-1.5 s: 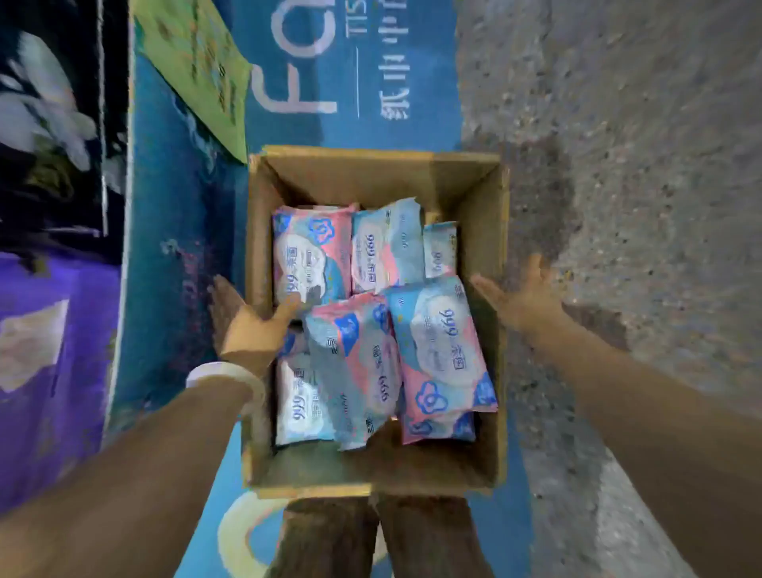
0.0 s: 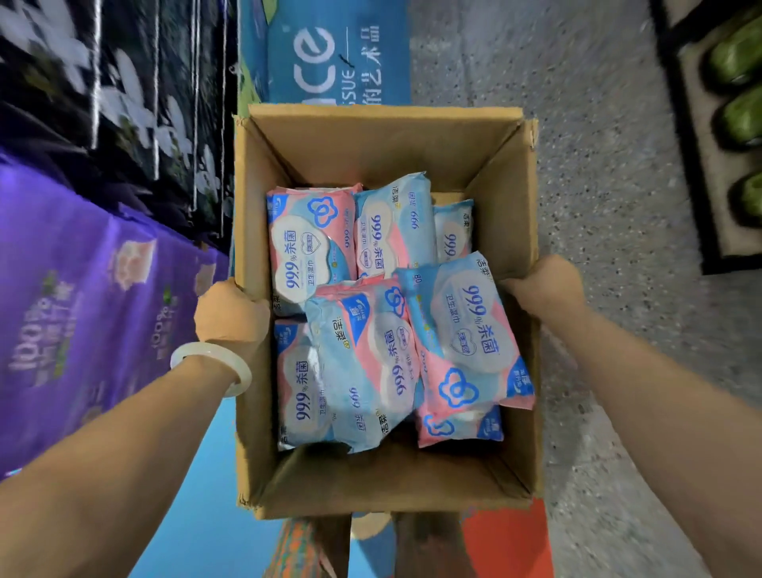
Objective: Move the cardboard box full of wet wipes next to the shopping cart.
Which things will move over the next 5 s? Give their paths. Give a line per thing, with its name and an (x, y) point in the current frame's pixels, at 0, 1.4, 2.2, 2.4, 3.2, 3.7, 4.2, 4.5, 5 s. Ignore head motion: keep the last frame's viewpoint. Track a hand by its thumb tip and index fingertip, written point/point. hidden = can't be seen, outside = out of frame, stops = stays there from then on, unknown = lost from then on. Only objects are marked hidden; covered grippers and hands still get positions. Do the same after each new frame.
open cardboard box: (387, 312) outside outside hidden hidden hidden hidden hidden hidden
pink and blue wet wipes pack: (467, 334) outside hidden hidden hidden hidden hidden hidden hidden
pink and blue wet wipes pack: (363, 360) outside outside outside hidden hidden hidden hidden hidden
pink and blue wet wipes pack: (460, 424) outside outside outside hidden hidden hidden hidden hidden
pink and blue wet wipes pack: (313, 248) outside hidden hidden hidden hidden hidden hidden hidden
left hand: (255, 300)/(243, 297) outside unknown
right hand: (495, 279)/(523, 284) outside unknown

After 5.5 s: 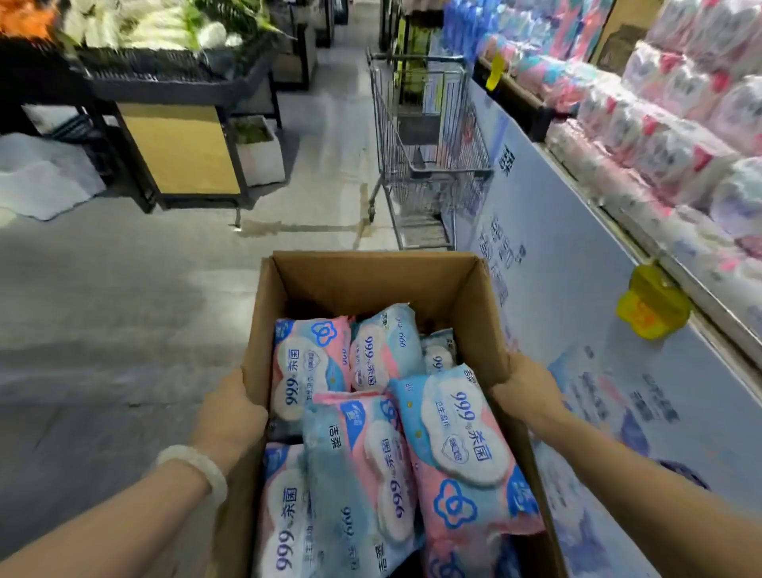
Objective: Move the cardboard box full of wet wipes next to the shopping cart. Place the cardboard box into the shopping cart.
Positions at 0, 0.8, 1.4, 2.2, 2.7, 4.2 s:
open cardboard box: (383, 439) (434, 153) (451, 100) (441, 147) (434, 167) (428, 178)
pink and blue wet wipes pack: (464, 453) (467, 108) (475, 64) (465, 105) (448, 123) (451, 137)
pink and blue wet wipes pack: (361, 483) (422, 135) (441, 85) (437, 130) (435, 148) (434, 160)
pink and blue wet wipes pack: (474, 559) (468, 136) (474, 86) (470, 120) (457, 138) (457, 154)
pink and blue wet wipes pack: (311, 372) (392, 107) (416, 66) (414, 113) (413, 138) (417, 140)
left hand: (257, 401)/(252, 387) (375, 104)/(373, 103) (405, 62)/(400, 61) (407, 109)/(402, 110) (410, 131)/(402, 121) (440, 141)/(433, 146)
right hand: (500, 392)/(493, 377) (485, 103)/(486, 106) (489, 60)/(492, 60) (471, 106)/(473, 108) (451, 125)/(456, 127) (447, 143)/(453, 137)

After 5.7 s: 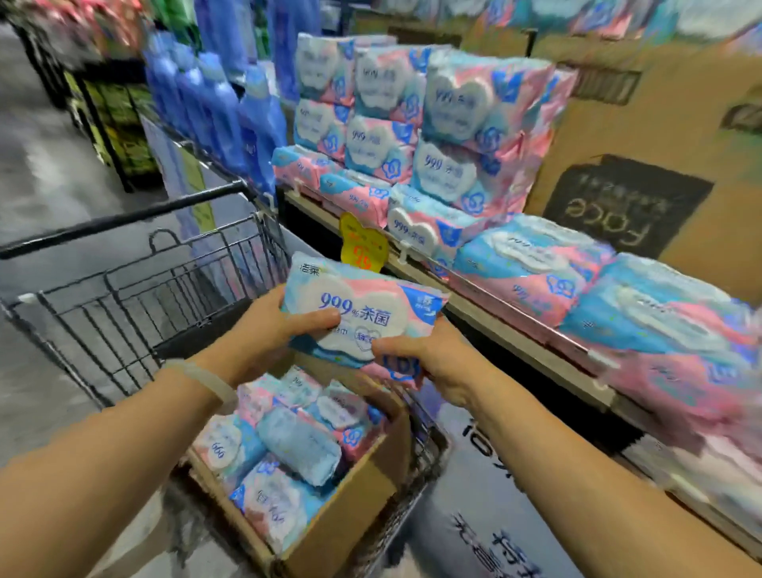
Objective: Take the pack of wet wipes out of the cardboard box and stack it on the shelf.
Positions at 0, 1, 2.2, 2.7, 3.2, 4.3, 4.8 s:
pink and blue wet wipes pack: (363, 318) (606, 203) (596, 189) stops
pink and blue wet wipes pack: (300, 443) (300, 443) (300, 443) (300, 443) (307, 455) (305, 379) (411, 275)
left hand: (347, 325)/(340, 298) (609, 219)/(574, 168) (456, 249)/(440, 218) (257, 441)/(242, 408) (291, 397)/(285, 405) (281, 369)/(286, 364) (373, 275)/(390, 245)
right hand: (370, 356)/(374, 338) (599, 228)/(639, 224) (447, 242)/(455, 212) (323, 433)/(338, 409) (338, 415)/(336, 452) (305, 401)/(312, 391) (402, 312)/(426, 288)

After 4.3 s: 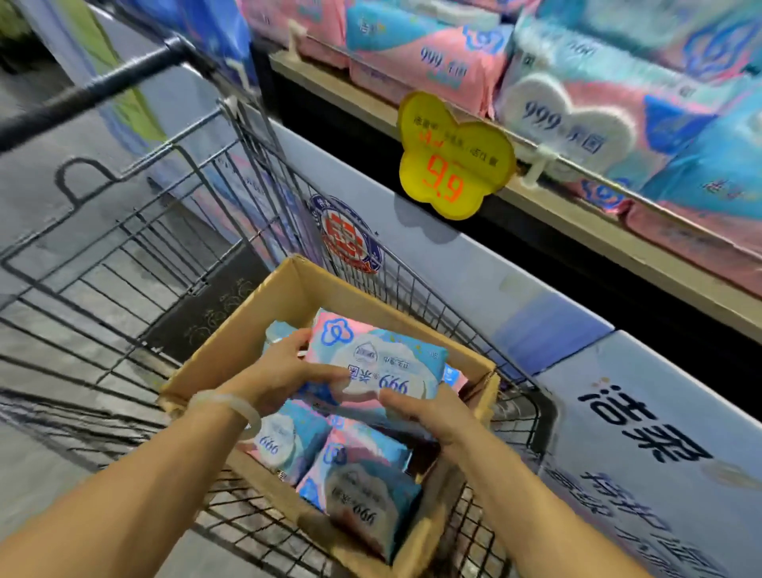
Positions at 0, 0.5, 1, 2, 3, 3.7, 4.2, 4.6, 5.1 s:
pink and blue wet wipes pack: (375, 369) (660, 250) outside outside outside outside outside stops
pink and blue wet wipes pack: (450, 381) (450, 381) (450, 381) (450, 381) (450, 381) (450, 381) (450, 381) (450, 381) (413, 364)
left hand: (356, 385)/(340, 349) (626, 277)/(594, 175) outside outside outside outside (686, 188)/(707, 52) (383, 349)/(361, 286) (386, 380)/(375, 354)
right hand: (384, 402)/(386, 383) (656, 338)/(660, 260) outside outside outside outside outside (427, 358)/(434, 315) (387, 373)/(424, 381)

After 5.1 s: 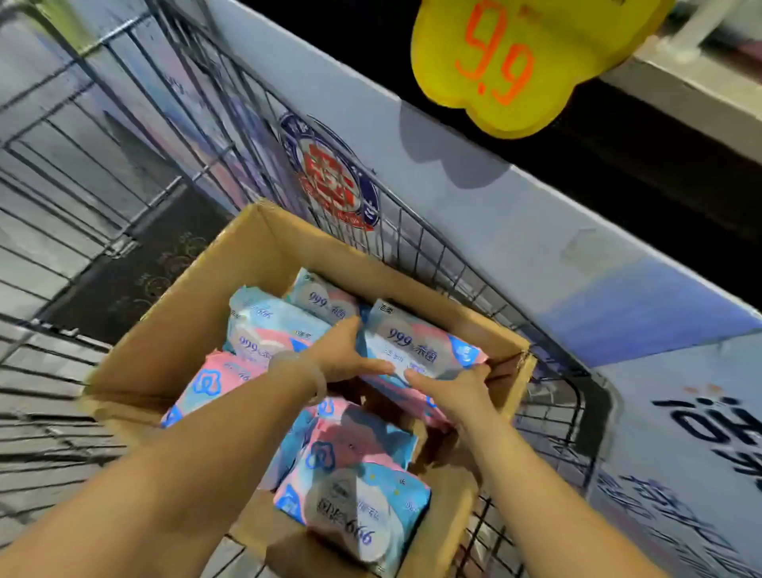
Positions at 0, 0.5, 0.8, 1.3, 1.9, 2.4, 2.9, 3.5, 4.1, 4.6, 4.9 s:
pink and blue wet wipes pack: (423, 355) (417, 350) (409, 303) hidden hidden hidden hidden hidden hidden hidden hidden
left hand: (386, 373)/(372, 337) (400, 380)/(396, 345) (379, 368)/(379, 284) unknown
right hand: (387, 368)/(434, 370) (410, 373)/(430, 380) (408, 358)/(422, 321) unknown

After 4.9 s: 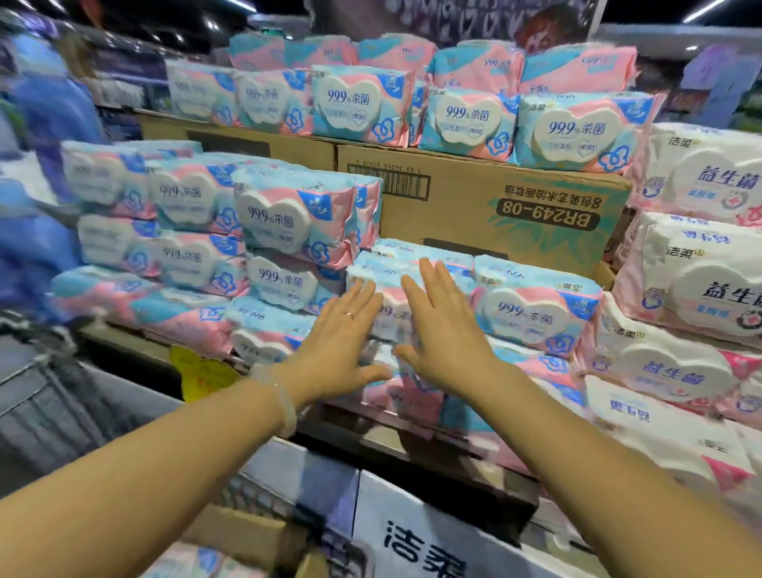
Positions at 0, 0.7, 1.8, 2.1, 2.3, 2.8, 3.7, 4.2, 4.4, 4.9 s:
pink and blue wet wipes pack: hidden outside outside outside (152, 536) (464, 372) (560, 336) (555, 314) (534, 315) (559, 318)
left hand: (394, 369)/(379, 287) outside outside outside (127, 522)/(143, 518) (454, 370)/(437, 367) (565, 360)/(509, 301) (521, 362)/(516, 296) (515, 373)/(483, 325) (536, 355)/(503, 293)
right hand: (391, 343)/(402, 269) outside outside outside (167, 560)/(203, 518) (507, 426)/(501, 344) (582, 401)/(579, 294) (588, 339)/(632, 262) (542, 300)/(576, 227) (565, 341)/(623, 285)

